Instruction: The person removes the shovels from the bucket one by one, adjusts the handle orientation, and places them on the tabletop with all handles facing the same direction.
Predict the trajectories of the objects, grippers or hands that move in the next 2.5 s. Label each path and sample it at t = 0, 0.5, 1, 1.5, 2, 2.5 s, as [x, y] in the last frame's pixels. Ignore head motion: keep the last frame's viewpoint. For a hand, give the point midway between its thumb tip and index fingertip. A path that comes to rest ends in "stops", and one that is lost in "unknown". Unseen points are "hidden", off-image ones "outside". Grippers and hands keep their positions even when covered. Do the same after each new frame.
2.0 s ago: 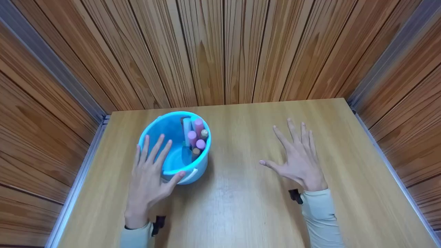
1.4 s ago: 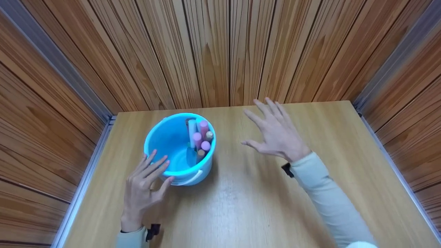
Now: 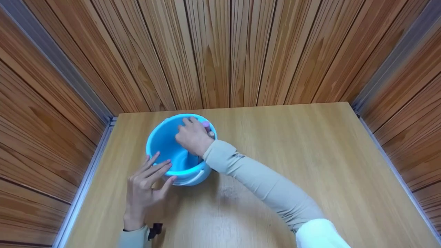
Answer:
blue plastic shovel: hidden hidden [195, 129] [195, 127] [183, 138] [197, 122]
right hand: [187, 145] [190, 150] [191, 153] [189, 149] [196, 139] [208, 124]

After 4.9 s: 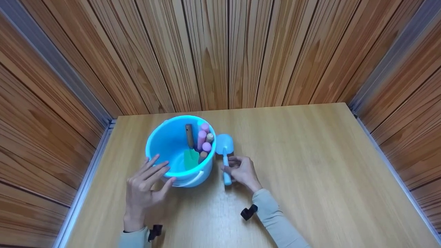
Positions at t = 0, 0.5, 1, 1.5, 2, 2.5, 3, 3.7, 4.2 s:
blue plastic shovel: [225, 158] [227, 162] [225, 163] [225, 164] [224, 169] stops
green shovel with wooden handle: [191, 148] [191, 148] [191, 148] [191, 148] [191, 148] [191, 148] [191, 148] [187, 160] [186, 162]
right hand: [227, 164] [228, 166] [226, 168] [227, 169] [229, 144] [211, 118] [179, 135] [188, 154] [194, 155]

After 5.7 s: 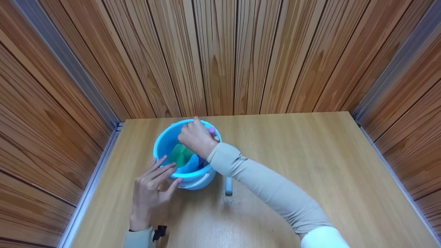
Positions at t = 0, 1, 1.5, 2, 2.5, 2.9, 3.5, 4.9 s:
green shovel with wooden handle: [187, 148] [205, 125] [218, 125] [231, 132] [242, 135] [247, 144] [250, 157] [248, 165]
right hand: [194, 142] [213, 128] [226, 132] [236, 143] [244, 149] [249, 156] [252, 167] [250, 173]

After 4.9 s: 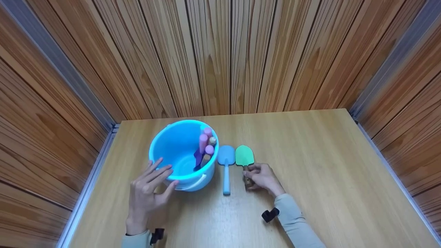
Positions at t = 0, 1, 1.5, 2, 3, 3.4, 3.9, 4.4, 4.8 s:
purple shovel with pink handle: [201, 152] [201, 152] [201, 152] [201, 152] [201, 152] [194, 166] [191, 164] [183, 153] [180, 150]
right hand: [248, 173] [250, 168] [245, 147] [224, 127] [196, 148] [199, 150] [198, 154] [195, 152] [192, 152]

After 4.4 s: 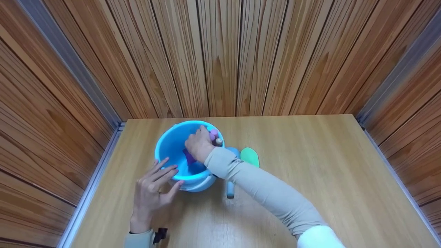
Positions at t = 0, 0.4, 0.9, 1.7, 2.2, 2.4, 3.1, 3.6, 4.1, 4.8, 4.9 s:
purple shovel with pink handle: [192, 154] [190, 150] [195, 141] [216, 131] [231, 129] [242, 131] [264, 139] [271, 150] [272, 164] [271, 168] [271, 169]
right hand: [200, 153] [197, 153] [201, 143] [223, 137] [236, 139] [244, 139] [264, 147] [271, 156] [273, 167] [273, 172] [272, 171]

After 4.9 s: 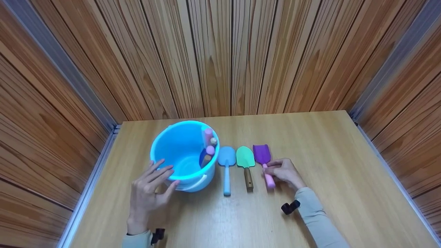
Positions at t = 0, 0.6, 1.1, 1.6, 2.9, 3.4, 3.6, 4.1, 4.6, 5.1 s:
light turquoise plastic shovel: [204, 139] [204, 139] [204, 139] [204, 139] hidden hidden hidden [202, 131] [197, 129] [193, 133]
right hand: [268, 169] [267, 170] [267, 170] [266, 157] [194, 143] [200, 151] [198, 154] [200, 155] [191, 145] [199, 137]

